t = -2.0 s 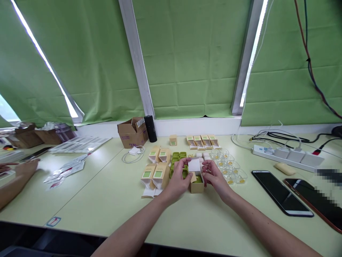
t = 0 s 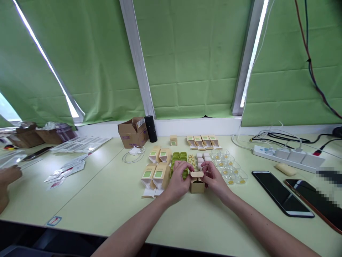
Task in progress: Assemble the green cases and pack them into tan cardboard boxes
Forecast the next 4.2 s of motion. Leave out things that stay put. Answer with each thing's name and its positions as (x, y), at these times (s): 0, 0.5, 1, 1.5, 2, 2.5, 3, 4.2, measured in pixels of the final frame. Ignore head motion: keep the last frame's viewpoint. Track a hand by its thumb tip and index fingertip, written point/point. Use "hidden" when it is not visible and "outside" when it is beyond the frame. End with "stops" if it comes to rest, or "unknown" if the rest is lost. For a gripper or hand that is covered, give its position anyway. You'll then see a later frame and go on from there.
left hand: (190, 175)/(193, 174) (191, 175)/(194, 175) (190, 178)/(192, 175) (191, 181)/(193, 181) (190, 183)/(192, 185) (190, 183)/(192, 185) (190, 183)/(192, 187) (184, 177)/(191, 172)
right hand: (199, 177)/(202, 168) (201, 175)/(204, 174) (205, 178)/(205, 177) (206, 181)/(205, 180) (206, 183)/(205, 182) (206, 183)/(204, 183) (206, 183)/(204, 184) (209, 186)/(203, 178)

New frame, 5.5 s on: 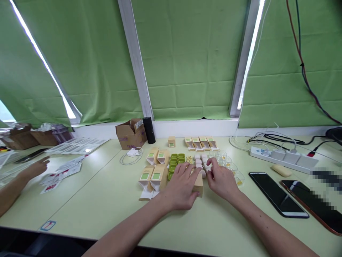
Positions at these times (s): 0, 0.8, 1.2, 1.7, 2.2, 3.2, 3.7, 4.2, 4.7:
small tan cardboard box: (198, 186) (180, 137) (174, 143) (173, 147) stops
green plastic case: hidden (182, 177) (182, 177) (182, 177) (182, 177) (182, 177) (182, 177) (184, 177) (191, 176)
left hand: (199, 194)/(202, 172) (180, 143)/(182, 135) (172, 145)/(175, 141) (171, 149)/(174, 143) (171, 154)/(173, 152) (176, 151)/(178, 150) (181, 178)/(178, 180) (180, 180)/(177, 186) (186, 180)/(183, 186)
right hand: (212, 173)/(208, 167) (211, 175)/(207, 167) (210, 176)/(205, 168) (209, 176)/(204, 168) (208, 177)/(204, 169) (202, 183)/(198, 177) (194, 194)/(195, 195) (193, 193)/(194, 190) (197, 182)/(194, 171)

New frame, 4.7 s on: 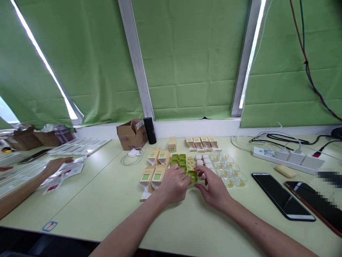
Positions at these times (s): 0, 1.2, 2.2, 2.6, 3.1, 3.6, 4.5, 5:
green plastic case: (192, 176) (197, 172) (198, 171) (197, 176) (183, 160) (183, 161) (184, 161) (186, 163)
left hand: (188, 181)/(185, 187) (192, 176)/(193, 164) (192, 175)/(192, 168) (194, 180)/(199, 169) (185, 167)/(180, 156) (185, 168)/(180, 156) (186, 168)/(181, 156) (188, 170)/(183, 158)
right hand: (198, 183)/(196, 171) (204, 173)/(202, 170) (201, 176)/(198, 166) (200, 177)/(195, 167) (199, 171)/(196, 172) (195, 168)/(192, 168) (200, 166)/(205, 166) (202, 166)/(202, 162)

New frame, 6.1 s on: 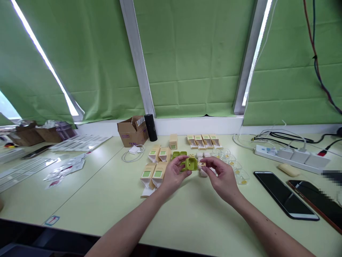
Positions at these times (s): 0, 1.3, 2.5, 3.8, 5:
green plastic case: (191, 163) (194, 170) (193, 167) stops
left hand: (193, 172)/(188, 158) (197, 179)/(195, 164) (195, 174)/(192, 161) (192, 167)/(190, 170) (191, 167)/(188, 170)
right hand: (203, 166)/(200, 163) (201, 168)/(197, 170) (201, 173)/(195, 159) (200, 173)/(196, 163) (200, 173)/(197, 163)

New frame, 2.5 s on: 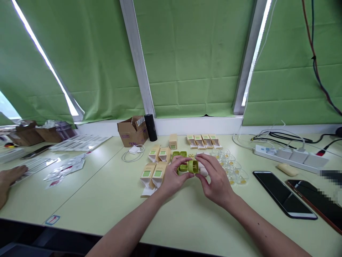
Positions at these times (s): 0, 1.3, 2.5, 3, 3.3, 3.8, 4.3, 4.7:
left hand: (195, 174)/(192, 161) (192, 167)/(190, 170) (190, 167)/(188, 169) (189, 166)/(187, 169) (188, 164)/(187, 166) (193, 173)/(193, 160) stops
right hand: (200, 173)/(195, 159) (199, 173)/(195, 163) (199, 172)/(196, 163) (199, 172)/(197, 162) (200, 171)/(196, 160) (200, 172)/(194, 159) (199, 172)/(195, 167) (200, 172)/(193, 167)

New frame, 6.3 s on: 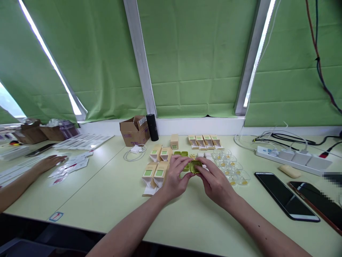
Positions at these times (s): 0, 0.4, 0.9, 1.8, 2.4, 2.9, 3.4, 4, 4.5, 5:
green plastic case: (196, 167) (196, 166) (192, 164) (196, 165) (190, 160) (183, 156) (185, 157) (184, 156) (183, 156) (188, 149)
left hand: (194, 172)/(194, 160) (194, 172)/(194, 159) (189, 164)/(188, 166) (191, 168)/(189, 167) (191, 166)/(189, 153) (183, 159)/(181, 150) (184, 160)/(182, 151) (185, 160)/(183, 151) (183, 158)/(181, 150) (187, 152)/(186, 144)
right hand: (201, 173)/(192, 165) (200, 173)/(198, 163) (201, 173)/(196, 161) (200, 168)/(197, 159) (208, 159)/(204, 156) (208, 169)/(204, 165) (210, 172)/(207, 169) (212, 156)/(206, 155) (207, 158)/(205, 151) (206, 160)/(204, 149)

